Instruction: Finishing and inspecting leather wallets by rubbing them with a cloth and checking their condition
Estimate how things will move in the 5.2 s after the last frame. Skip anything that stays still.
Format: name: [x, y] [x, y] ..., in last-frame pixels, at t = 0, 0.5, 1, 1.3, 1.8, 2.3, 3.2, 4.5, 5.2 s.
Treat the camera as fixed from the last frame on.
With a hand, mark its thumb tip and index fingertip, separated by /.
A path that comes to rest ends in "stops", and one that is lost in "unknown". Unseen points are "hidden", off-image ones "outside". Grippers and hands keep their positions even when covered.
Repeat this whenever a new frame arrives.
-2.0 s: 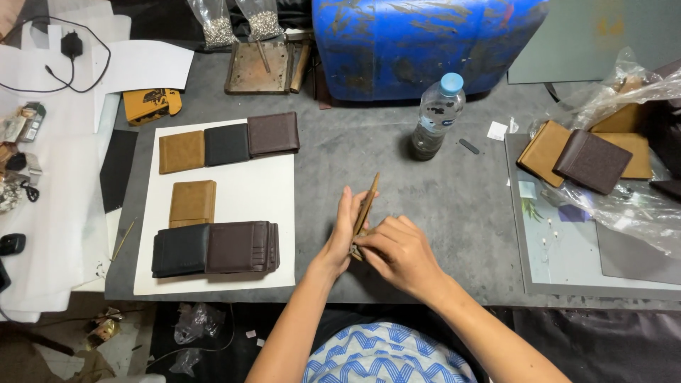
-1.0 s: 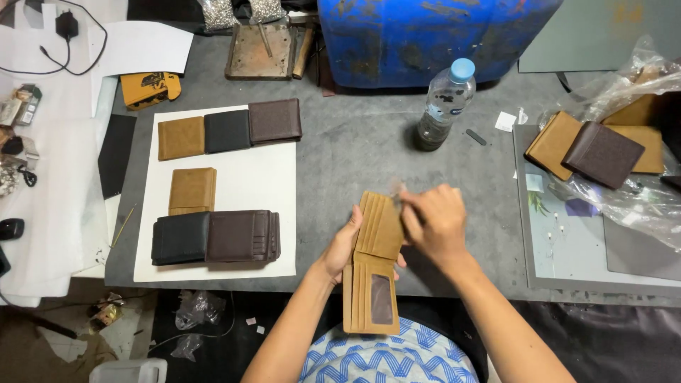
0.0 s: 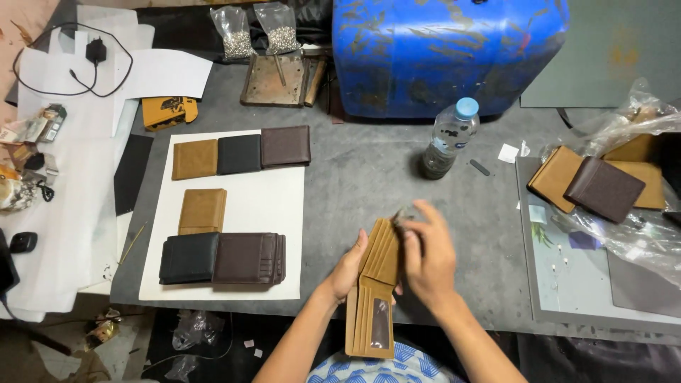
tan leather bifold wallet: [373, 285] [370, 275] [364, 239] [353, 240] [332, 231] [361, 258] [361, 271] [347, 232] [370, 268]
small brownish rubbing cloth: [402, 218] [422, 216] [352, 245] [414, 222] [422, 302] [417, 281] [407, 232] [362, 276] [409, 283]
left hand: [370, 235]/[398, 237] [345, 217]/[392, 235] [340, 210]/[382, 219] [308, 209]/[351, 197] [279, 215]/[329, 202] [327, 222]/[368, 210] [330, 229]/[359, 211] [312, 223]/[335, 198] [337, 238]/[393, 241]
right hand: [411, 230]/[406, 224] [431, 227]/[424, 221] [373, 260]/[352, 256] [430, 236]/[415, 226] [430, 282]/[421, 277] [369, 313]/[366, 289] [374, 287]/[368, 224] [368, 305]/[344, 283] [383, 279]/[396, 284]

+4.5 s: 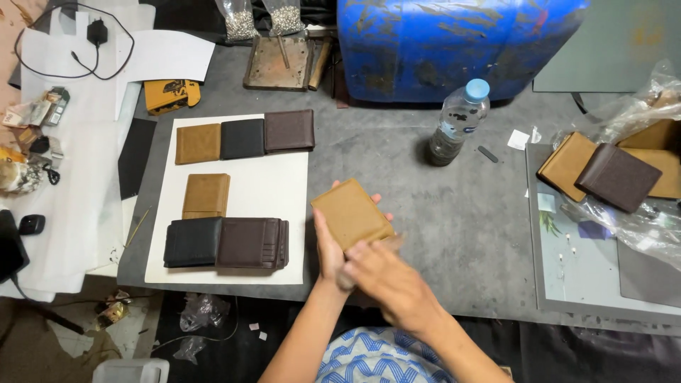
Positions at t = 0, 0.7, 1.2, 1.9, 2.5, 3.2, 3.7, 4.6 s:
tan leather bifold wallet: [352, 216] [375, 253] [380, 254] [389, 233] [396, 211] stops
small brownish rubbing cloth: [367, 261] [414, 269] [421, 268] [506, 244] [460, 241] [398, 237] [397, 253] [389, 254]
tan leather card holder insert: hidden [372, 230] [385, 258] [455, 212] [377, 248] [367, 234] [360, 224] [363, 211]
left hand: [316, 207]/[340, 182] [341, 222]/[398, 227] [361, 237]/[405, 260] [352, 207]/[353, 233] [363, 226]/[397, 218] [335, 219]/[364, 188] [328, 206]/[354, 179] [363, 202]/[367, 178]
right hand: [373, 289]/[348, 267] [387, 264]/[401, 270] [399, 258]/[401, 251] [485, 228]/[492, 221] [387, 286]/[388, 275] [339, 307]/[346, 224] [342, 302]/[340, 250] [401, 256]/[393, 250]

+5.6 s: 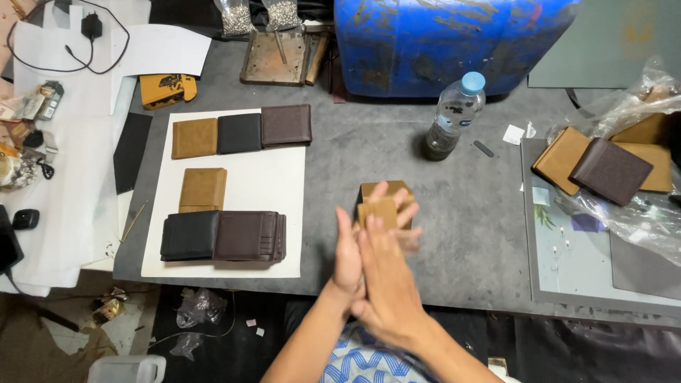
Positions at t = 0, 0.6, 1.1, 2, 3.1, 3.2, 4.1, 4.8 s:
small brownish rubbing cloth: [408, 244] [419, 246] [426, 247] [389, 249] hidden hidden hidden [360, 257]
tan leather card holder insert: [378, 216] [362, 264] [391, 249] [342, 231] [372, 231] [361, 230] [386, 248] [444, 236]
left hand: [337, 209]/[385, 183] [328, 203]/[358, 177] [385, 230]/[394, 207] [305, 217]/[347, 191] [362, 235]/[374, 209] [356, 233]/[365, 230] [371, 236]/[373, 257] [350, 242]/[353, 229]
right hand: [358, 307]/[363, 229] [355, 277]/[360, 228] [407, 241]/[400, 227] [340, 305]/[335, 264] [371, 261]/[372, 247] [356, 285]/[355, 267] [408, 246]/[404, 240] [460, 246]/[460, 238]

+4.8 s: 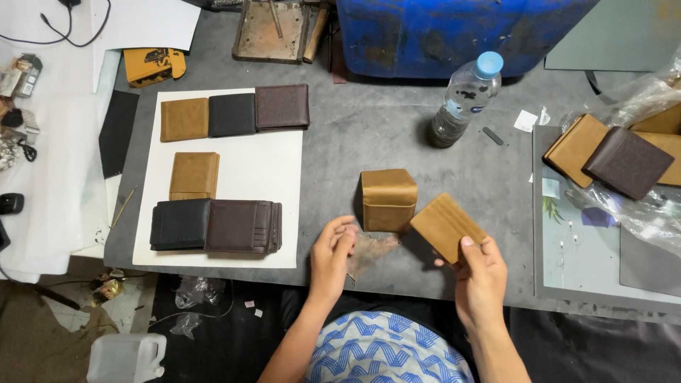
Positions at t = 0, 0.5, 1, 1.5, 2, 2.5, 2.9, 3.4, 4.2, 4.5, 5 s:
tan leather bifold wallet: [387, 200] [392, 212] [407, 246] [390, 253] [392, 252] [390, 252] [392, 244] [379, 237] [308, 244] [314, 246] [319, 244]
small brownish rubbing cloth: [369, 253] [369, 253] [369, 253] [369, 253] [369, 253] [369, 253] [369, 253] [369, 253] [352, 271] [356, 272] [365, 259]
tan leather card holder insert: [449, 228] [443, 239] [460, 206] [423, 202] [424, 212] [403, 216] [401, 220] hidden hidden hidden hidden
left hand: [350, 232]/[354, 219] [374, 190]/[382, 200] [374, 218]/[395, 191] [362, 219]/[401, 201] [367, 228]/[394, 219] [372, 216]/[402, 210] [381, 221]/[401, 208] [362, 233]/[359, 217] [272, 223]/[332, 197] [267, 225]/[335, 198] [274, 221]/[333, 203]
right hand: [466, 240]/[465, 231] [452, 243]/[455, 213] [465, 225]/[510, 184] [431, 219]/[449, 179] [437, 223]/[444, 187] [414, 236]/[407, 210] [405, 236]/[407, 212] [386, 249]/[402, 231] [369, 250]/[372, 246] [367, 260]/[371, 256] [380, 254]/[380, 249]

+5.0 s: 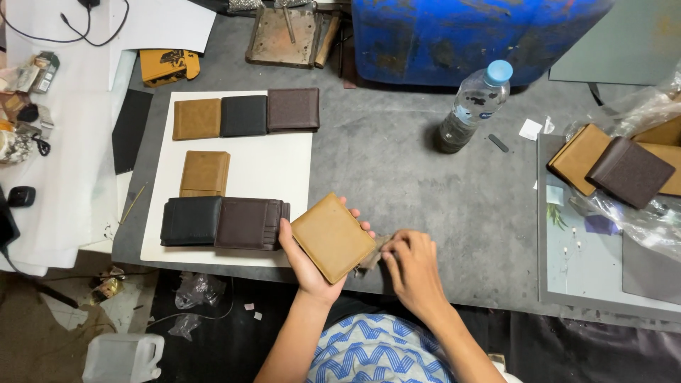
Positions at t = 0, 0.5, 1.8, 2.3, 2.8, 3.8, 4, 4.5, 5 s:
tan leather bifold wallet: [332, 237] [355, 242] [377, 208] [332, 236] [234, 158] [207, 171] stops
small brownish rubbing cloth: [373, 255] [377, 201] [391, 260] [365, 254] [200, 176] [195, 162] [197, 163] [232, 154] [461, 240]
tan leather card holder insert: hidden hidden [345, 209] [324, 216] hidden hidden hidden hidden hidden
left hand: [284, 218]/[342, 201] [334, 234]/[376, 215] [363, 218]/[354, 204] [324, 224]/[321, 239] [195, 167]/[199, 157] [182, 167]/[184, 160] [185, 170]/[186, 162] [154, 168]/[158, 154] [396, 230]/[410, 230]
right hand: [386, 254]/[385, 249] [360, 287]/[369, 222] [415, 215]/[408, 202] [380, 214]/[370, 206] [249, 155]/[264, 175] [211, 164]/[233, 181] [210, 165]/[233, 181] [283, 160]/[275, 148] [457, 238]/[444, 235]

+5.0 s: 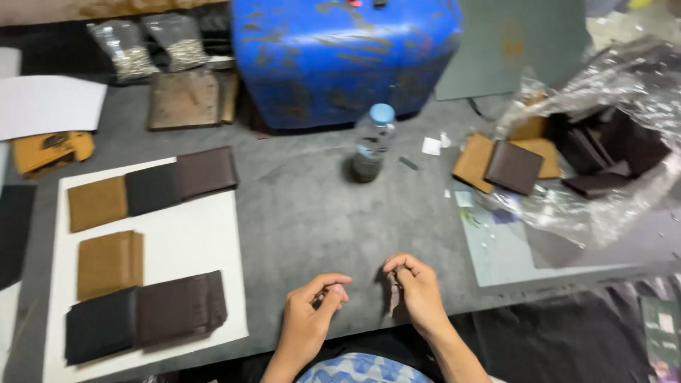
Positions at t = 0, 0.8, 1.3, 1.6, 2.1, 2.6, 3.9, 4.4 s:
dark brown leather wallet: [513, 167] [509, 176] [493, 204] [474, 219] [418, 244] [471, 241] [492, 237] [486, 245]
tan leather wallet: [473, 162] [473, 162] [485, 168] [469, 181] [409, 207] [456, 207] [452, 197] [430, 203]
dark brown wallet with card slots: hidden hidden hidden [564, 151] [459, 216] hidden hidden hidden
dark brown leather wallet: [596, 184] [596, 184] [596, 184] [596, 184] [596, 184] [596, 184] [506, 208] [510, 209]
left hand: [337, 288]/[351, 283] [466, 194]/[452, 177] [498, 185]/[468, 181] [482, 200]/[456, 183] [422, 219]/[396, 199] [459, 227]/[435, 204] [513, 212]/[512, 183] [491, 220]/[496, 204]
right hand: [398, 272]/[386, 273] [504, 183]/[551, 169] [545, 170]/[570, 152] [561, 170]/[577, 152] [495, 195]/[506, 184] [548, 166]/[566, 164] [499, 232]/[505, 217] [515, 129]/[530, 146]

